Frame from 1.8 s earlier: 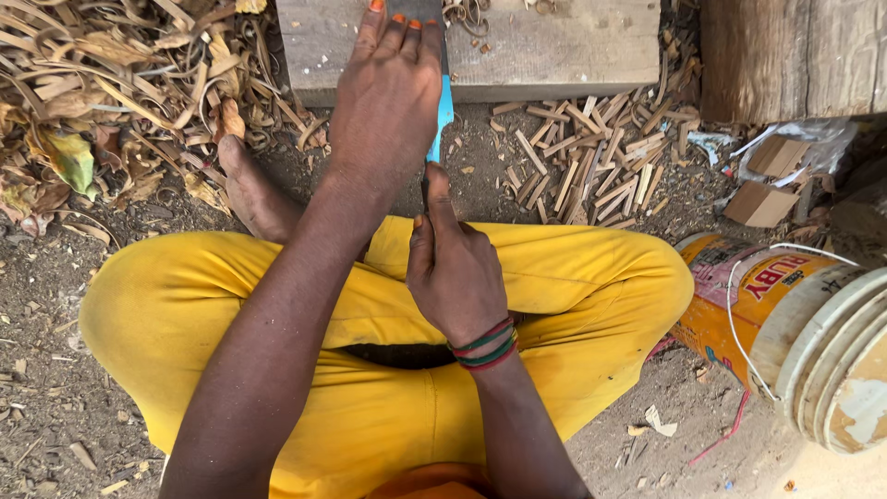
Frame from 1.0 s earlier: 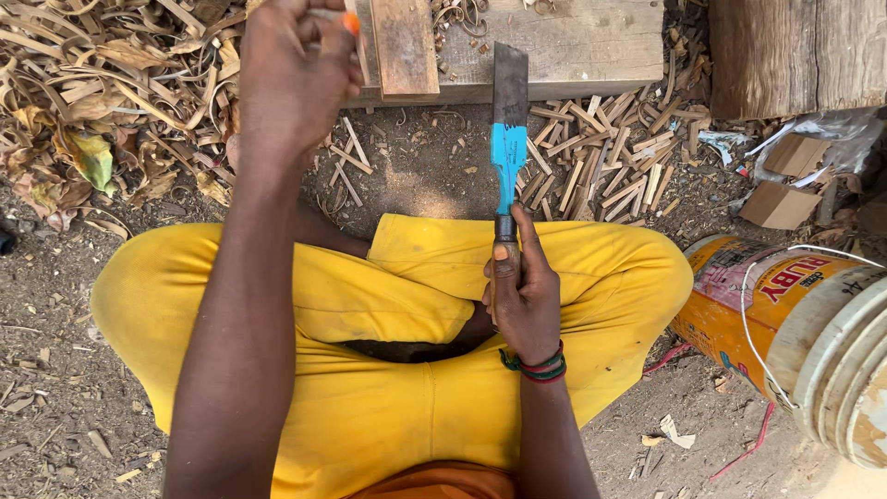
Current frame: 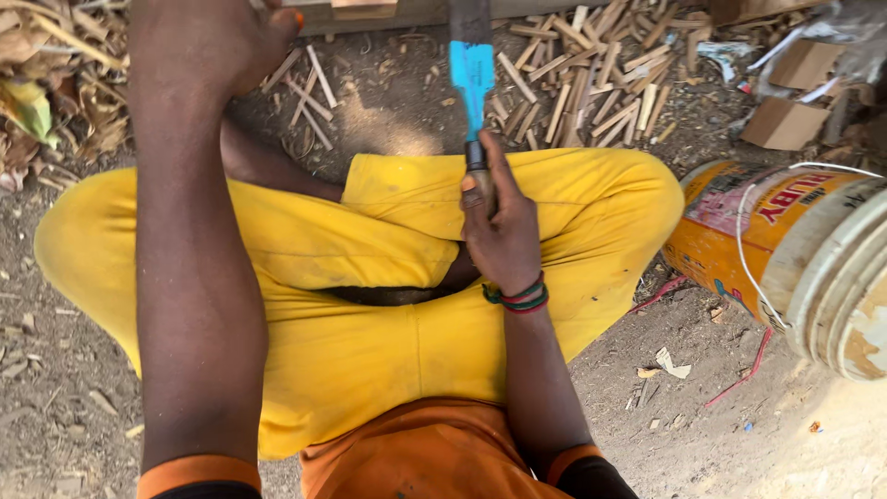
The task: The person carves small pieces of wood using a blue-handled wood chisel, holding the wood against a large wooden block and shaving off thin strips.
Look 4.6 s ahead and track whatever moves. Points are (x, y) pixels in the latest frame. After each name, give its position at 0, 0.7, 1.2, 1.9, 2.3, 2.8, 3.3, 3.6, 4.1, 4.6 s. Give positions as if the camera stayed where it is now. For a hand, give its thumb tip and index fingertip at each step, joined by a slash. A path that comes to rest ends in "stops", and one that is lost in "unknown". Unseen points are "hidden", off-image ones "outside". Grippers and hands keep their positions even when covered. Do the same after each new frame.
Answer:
wood chisel with blue-painted blade: (474, 97) (669, 70) (660, 54) (668, 47) (667, 50) (576, 68) (469, 81) stops
small thin wood strip: (349, 35) (436, 48) hidden hidden hidden hidden hidden hidden hidden hidden
small thin wood strip: hidden hidden hidden hidden (549, 36) outside outside outside outside outside
right hand: (467, 180)/(486, 133) (614, 175)/(653, 126) (626, 146)/(652, 105) (640, 140)/(658, 100) (632, 144)/(656, 103) (547, 164)/(577, 112) (469, 174)/(486, 122) stops

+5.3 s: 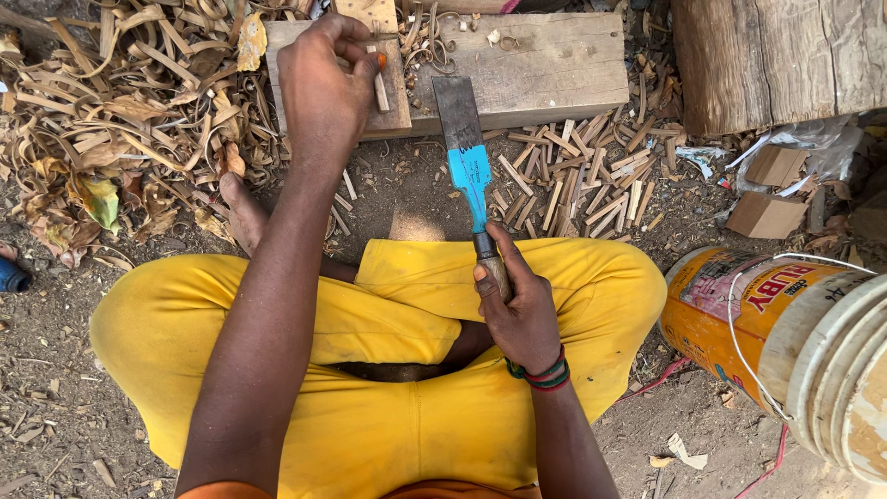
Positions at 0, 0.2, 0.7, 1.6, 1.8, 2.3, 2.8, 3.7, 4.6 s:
wood chisel with blue-painted blade: (475, 195) (475, 195) (462, 203) (442, 207) (443, 207) (444, 206) (446, 207) (444, 206) (417, 220)
small thin wood strip: (378, 82) (377, 77) (378, 73) (388, 62) (396, 59) (386, 64) stops
left hand: (371, 59)/(365, 36) (382, 93)/(376, 70) (389, 116)/(385, 88) (390, 81)/(405, 60) (388, 65)/(407, 43) (381, 105)/(389, 86) (372, 100)/(380, 77) (363, 105)/(375, 81) (373, 118)/(383, 73)
right hand: (476, 271)/(490, 226) (476, 271)/(489, 226) (464, 278)/(476, 231) (440, 291)/(459, 237) (441, 291)/(459, 237) (445, 289)/(461, 238) (447, 287)/(462, 238) (449, 286)/(466, 235) (426, 306)/(435, 252)

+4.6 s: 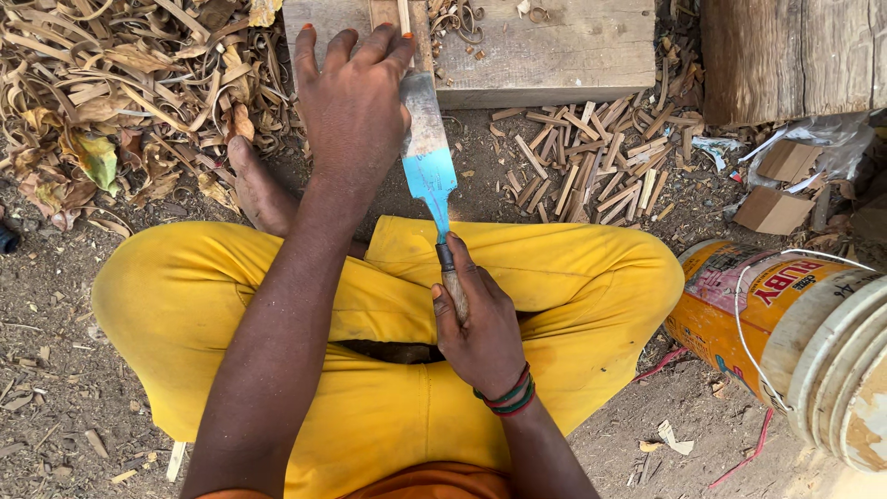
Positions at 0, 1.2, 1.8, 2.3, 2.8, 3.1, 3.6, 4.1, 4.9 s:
wood chisel with blue-painted blade: (437, 201) (437, 200) (439, 199) (450, 194) (439, 203) (430, 128) (451, 170) (461, 210) (447, 200)
left hand: (390, 89)/(405, 40) (381, 85)/(407, 40) (381, 88)/(407, 41) (384, 92)/(404, 35) (485, 193)/(511, 187) (484, 138)/(512, 130) (431, 88)/(475, 68) (381, 70)/(405, 36) (381, 53)/(401, 29)
right hand: (441, 291)/(454, 236) (439, 289)/(453, 236) (440, 285)/(454, 236) (458, 273)/(464, 235) (446, 285)/(457, 239) (426, 220)/(437, 185) (439, 253)/(462, 203) (458, 296)/(477, 247) (449, 287)/(462, 237)

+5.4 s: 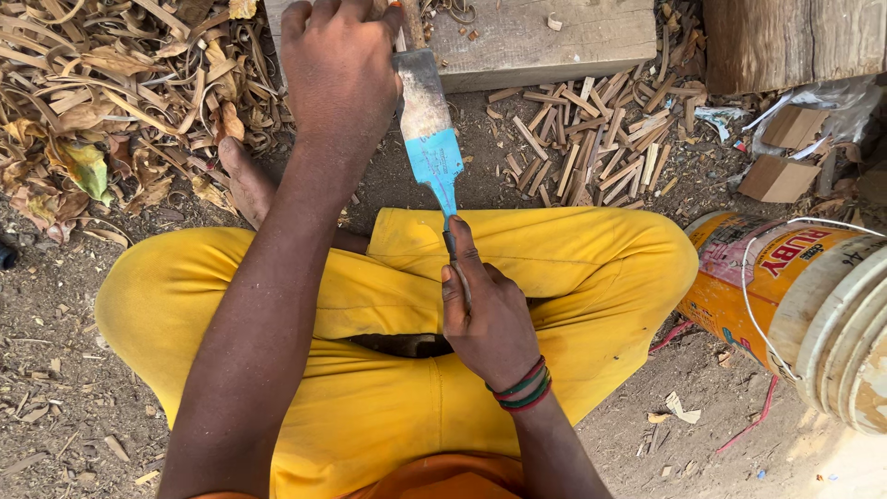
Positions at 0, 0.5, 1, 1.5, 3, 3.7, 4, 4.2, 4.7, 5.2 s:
wood chisel with blue-painted blade: (443, 184) (423, 143) (487, 159) (466, 200) (446, 198) (436, 192) (425, 182) (415, 131) (478, 180) (430, 204)
small thin wood strip: (399, 21) (398, 26) (398, 31) (393, 21) (402, 30) (396, 33) (395, 44) stops
left hand: (375, 46)/(393, 6) (420, 122)/(421, 73) (361, 58)/(372, 9) (396, 79)/(407, 35) (365, 77)/(400, 32) (372, 78)/(404, 39) (427, 141)/(422, 122) (419, 101)/(421, 76) (335, 62)/(331, 51) (389, 117)/(403, 102)
right hand: (449, 279)/(459, 220) (425, 244)/(445, 183) (475, 247)/(495, 197) (473, 284)/(485, 237) (453, 286)/(463, 236) (442, 281)/(453, 224) (430, 274)/(445, 217) (417, 237)/(432, 182) (471, 265)/(488, 213) (433, 288)/(444, 234)

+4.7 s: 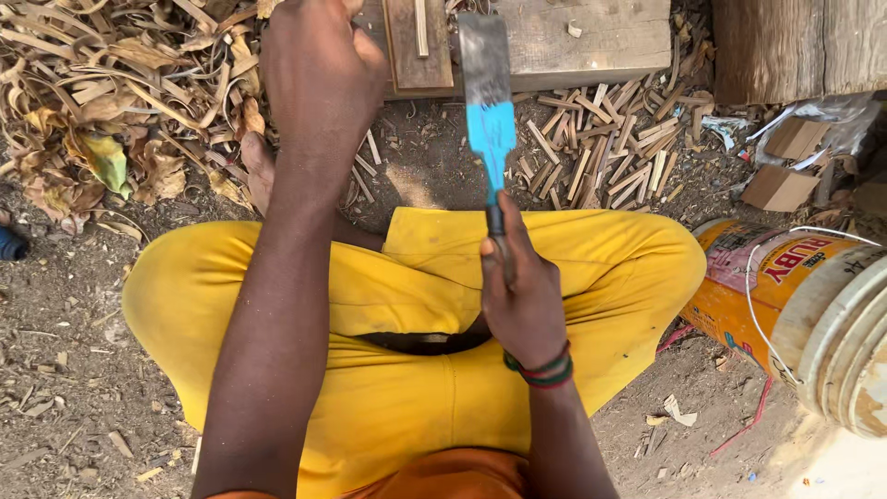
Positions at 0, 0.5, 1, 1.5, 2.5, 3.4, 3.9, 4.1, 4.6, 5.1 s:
wood chisel with blue-painted blade: (493, 158) (445, 181) (461, 190) (487, 189) (481, 181) (456, 180) (455, 179) (456, 179) (457, 179) (449, 150)
left hand: (354, 38)/(350, 26) (406, 94)/(420, 80) (391, 53)/(414, 2) (404, 56)/(412, 11) (385, 64)/(414, 35) (386, 68)/(419, 22) (387, 68)/(419, 16) (387, 67)/(419, 18) (420, 89)/(437, 63) (519, 131)/(530, 136)
right hand: (484, 242)/(501, 191) (446, 265)/(458, 211) (463, 276)/(476, 227) (485, 271)/(499, 227) (484, 266)/(495, 221) (463, 267)/(474, 218) (464, 265)/(473, 217) (463, 263)/(473, 218) (462, 259)/(470, 214) (444, 230)/(458, 173)

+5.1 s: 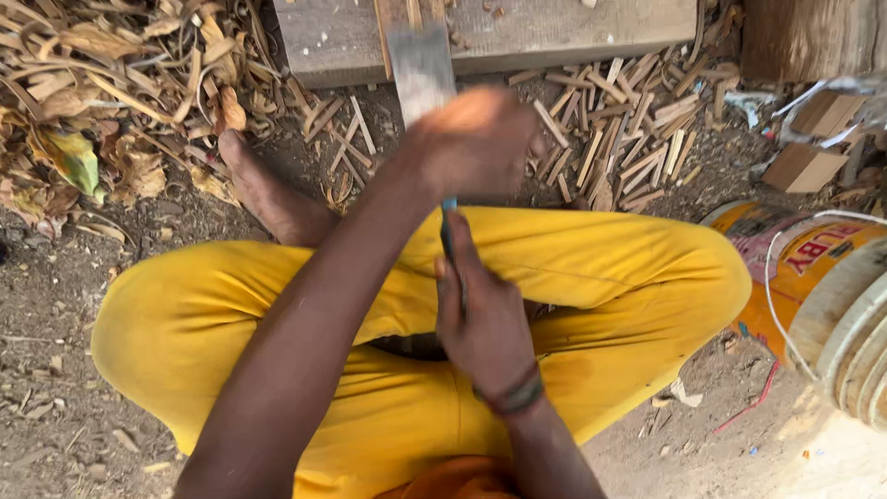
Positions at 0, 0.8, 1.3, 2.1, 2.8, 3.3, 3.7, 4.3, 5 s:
wood chisel with blue-painted blade: (441, 159) (504, 146) (463, 198) (446, 199) (454, 196) (444, 182) (419, 79) (533, 165) (473, 194)
small thin wood strip: (414, 12) (414, 12) (403, 28) (405, 29) (407, 27) (407, 25) (407, 25) (407, 25) (395, 24)
left hand: (517, 135)/(529, 140) (315, 2)/(314, 28) (364, 76)/(396, 17) (367, 67)/(392, 7) (417, 98)/(429, 62) (487, 170)/(521, 160) (479, 79)/(515, 69) (359, 30)/(355, 23) (391, 56)/(398, 37)
right hand: (436, 250)/(451, 189) (488, 252)/(512, 187) (465, 296)/(481, 238) (451, 299)/(463, 241) (459, 288)/(468, 234) (444, 281)/(459, 227) (413, 204)/(429, 141) (515, 265)/(537, 206) (474, 287)/(489, 237)

